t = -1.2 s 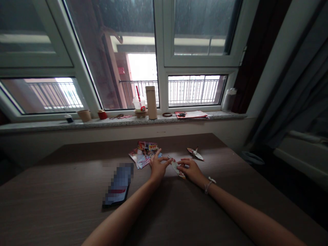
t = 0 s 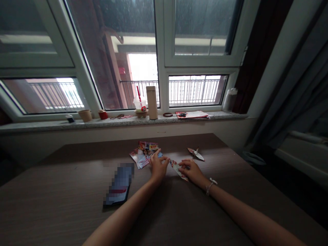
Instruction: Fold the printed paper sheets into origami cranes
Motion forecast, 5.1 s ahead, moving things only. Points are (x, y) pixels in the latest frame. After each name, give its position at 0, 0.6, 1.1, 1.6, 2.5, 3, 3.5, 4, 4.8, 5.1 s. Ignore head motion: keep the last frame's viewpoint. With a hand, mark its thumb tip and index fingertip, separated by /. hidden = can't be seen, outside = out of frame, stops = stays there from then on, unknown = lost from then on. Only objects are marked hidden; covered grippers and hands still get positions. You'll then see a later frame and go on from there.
left hand: (167, 158)/(168, 159) (174, 169)/(174, 167) (175, 171)/(177, 167) (175, 171)/(176, 164) (177, 171)/(174, 160) (176, 170)/(174, 160) (175, 170)/(173, 156) (174, 174)/(175, 171) (175, 172)/(176, 172) (175, 169)/(176, 170)
right hand: (179, 170)/(177, 165) (179, 171)/(177, 169) (179, 171)/(179, 170) (179, 171)/(180, 171) (177, 168)/(177, 168) (180, 180)/(176, 168) (181, 178)/(177, 169) (181, 173)/(178, 174) (180, 171)/(179, 171) (179, 170)/(178, 171)

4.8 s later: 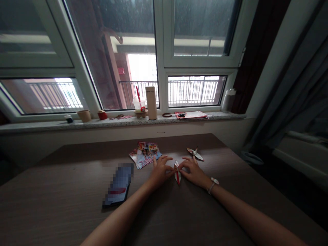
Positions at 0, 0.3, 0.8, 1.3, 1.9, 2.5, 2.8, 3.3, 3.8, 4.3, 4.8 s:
partly folded printed paper crane: (177, 173) (177, 173) (177, 172) (177, 172) (178, 172) (178, 173) (178, 173) (179, 171) (177, 171) (177, 164) (176, 165)
left hand: (174, 172)/(175, 173) (175, 169)/(175, 171) (174, 169)/(174, 170) (175, 170)/(173, 170) (174, 168)/(173, 164) (176, 168)/(175, 168) (176, 169)/(175, 161) (175, 169)/(173, 166) (173, 169)/(173, 168) (171, 164)/(171, 159) (171, 165)/(172, 163)
right hand: (180, 171)/(178, 171) (179, 170)/(178, 171) (179, 167)/(180, 170) (177, 167)/(180, 170) (178, 168)/(181, 167) (177, 166)/(179, 168) (178, 168)/(179, 167) (179, 168)/(178, 167) (179, 168)/(178, 167) (181, 163)/(181, 164) (179, 167)/(179, 168)

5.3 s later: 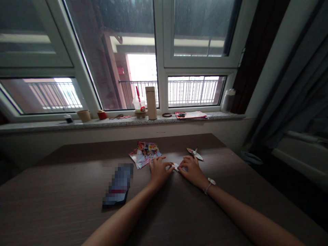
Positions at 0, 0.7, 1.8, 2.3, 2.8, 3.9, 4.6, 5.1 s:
right hand: (179, 168)/(178, 171) (182, 170)/(177, 171) (179, 168)/(178, 170) (177, 167)/(178, 170) (177, 168)/(179, 171) (176, 167)/(177, 167) (177, 168)/(177, 164) (178, 166)/(179, 167)

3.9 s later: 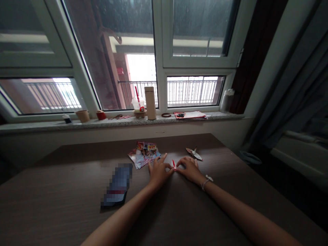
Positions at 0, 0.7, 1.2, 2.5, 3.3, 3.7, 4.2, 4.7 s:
left hand: (174, 170)/(172, 170) (173, 169)/(172, 167) (172, 166)/(172, 165) (172, 165)/(172, 163) (174, 168)/(174, 166) stops

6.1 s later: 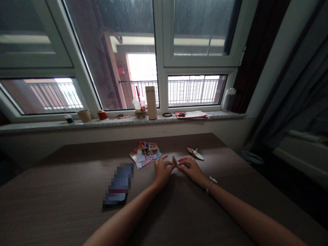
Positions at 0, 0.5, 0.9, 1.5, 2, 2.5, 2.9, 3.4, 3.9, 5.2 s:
left hand: (173, 165)/(173, 165) (175, 168)/(176, 163) (174, 166)/(176, 165) (173, 167)/(174, 167) (174, 168)/(173, 165) (175, 168)/(176, 165) (176, 169)/(175, 165) (177, 169)/(175, 162) (176, 169)/(175, 158) (175, 171)/(172, 159)
right hand: (178, 167)/(178, 167) (180, 166)/(178, 165) (181, 165)/(180, 161) (179, 168)/(179, 162) (181, 168)/(180, 161) (181, 169)/(180, 159) (181, 168)/(179, 162) stops

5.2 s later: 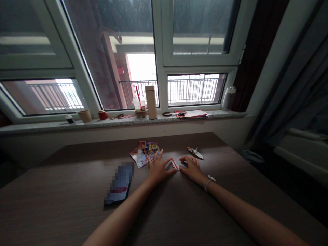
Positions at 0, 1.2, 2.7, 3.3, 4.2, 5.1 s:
left hand: (175, 170)/(173, 158) (176, 170)/(173, 162) (175, 168)/(174, 165) stops

